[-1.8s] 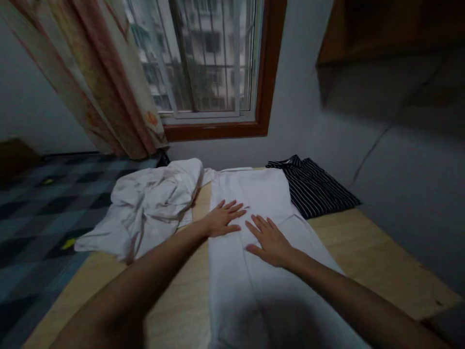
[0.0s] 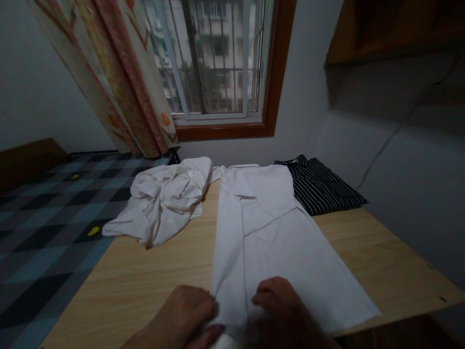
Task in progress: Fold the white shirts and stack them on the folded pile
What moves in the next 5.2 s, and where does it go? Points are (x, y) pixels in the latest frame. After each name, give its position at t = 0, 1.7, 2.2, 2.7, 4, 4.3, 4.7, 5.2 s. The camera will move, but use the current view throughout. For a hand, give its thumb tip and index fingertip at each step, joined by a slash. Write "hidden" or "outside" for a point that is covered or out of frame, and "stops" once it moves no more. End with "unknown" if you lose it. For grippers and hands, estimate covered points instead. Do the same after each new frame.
white button-up collared shirt: (269, 242) (250, 231) (246, 232) (246, 231) (246, 231) (246, 231) (246, 231) (252, 223)
left hand: (220, 315)/(216, 314) (253, 170)/(254, 165) (245, 181)/(246, 176) (265, 187)/(262, 181) (238, 183)/(235, 178) (243, 207)/(244, 194) outside/(255, 319) unknown

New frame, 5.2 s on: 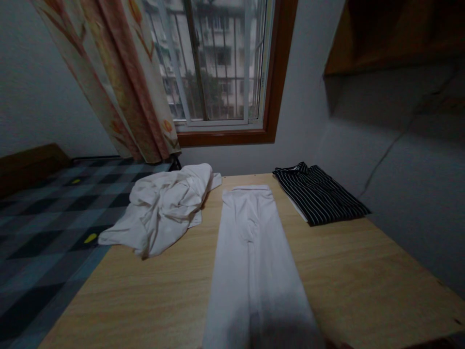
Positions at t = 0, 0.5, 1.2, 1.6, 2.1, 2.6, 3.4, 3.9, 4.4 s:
white button-up collared shirt: (252, 232) (257, 224) (256, 230) (253, 231) (253, 231) (258, 229) (262, 236) (263, 238) (240, 255)

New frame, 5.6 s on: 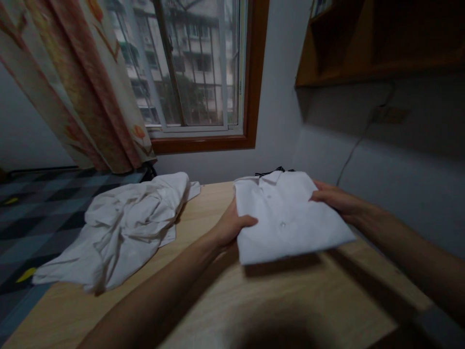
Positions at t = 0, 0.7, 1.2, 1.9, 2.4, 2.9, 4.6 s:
white button-up collared shirt: (287, 215) (298, 195) (317, 197) stops
white long-sleeved shirt: (131, 219) (131, 219) (131, 219) (140, 219) (164, 237) (206, 268) (225, 264)
left hand: (258, 223)/(254, 193) (266, 236)/(267, 227) (147, 211)/(124, 209) (120, 200)/(117, 207) unknown
right hand: (310, 203)/(293, 185) (288, 202)/(290, 192) (286, 216)/(286, 208) (273, 231)/(271, 223) (239, 231)/(242, 218) (263, 181)/(263, 176) (290, 207)/(296, 192)

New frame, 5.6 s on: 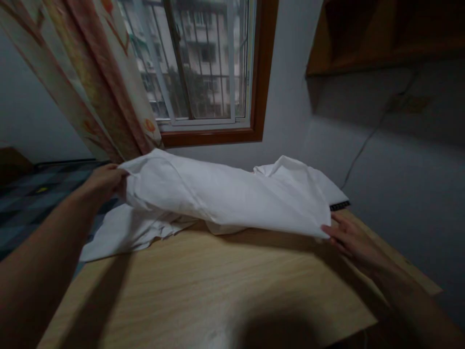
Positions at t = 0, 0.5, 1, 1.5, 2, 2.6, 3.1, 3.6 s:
white long-sleeved shirt: (229, 197) (226, 223) (245, 254) (241, 246) (238, 214) (229, 240) (227, 248) (207, 252)
right hand: (321, 224)/(319, 217) (325, 228)/(321, 225) (347, 210)/(353, 210) (279, 176)/(281, 164) (328, 132)/(330, 131) (304, 193)/(308, 182) (260, 195)/(264, 179) unknown

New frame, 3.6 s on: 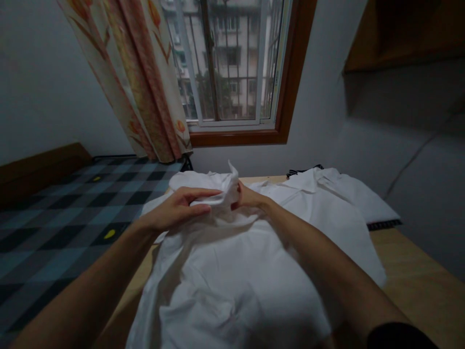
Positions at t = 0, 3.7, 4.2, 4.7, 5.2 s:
white long-sleeved shirt: (243, 257) (276, 262) (301, 265) (299, 268) (313, 272)
left hand: (214, 206)/(218, 196) (155, 191)/(161, 176) (271, 344)/(267, 282) (222, 290)/(225, 283) (287, 311)/(286, 285)

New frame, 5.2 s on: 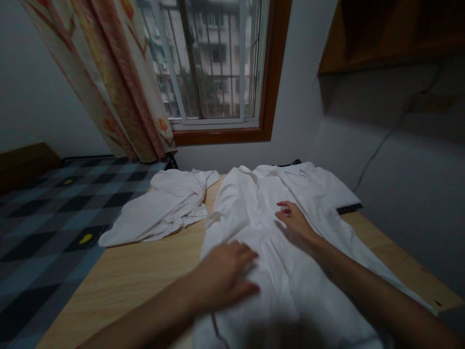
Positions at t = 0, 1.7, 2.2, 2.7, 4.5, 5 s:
white long-sleeved shirt: (280, 252) hidden (250, 240) (256, 245) hidden (252, 243)
right hand: (276, 213)/(275, 206) (257, 194)/(262, 190) (221, 232)/(224, 213) (307, 202)/(309, 199) unknown

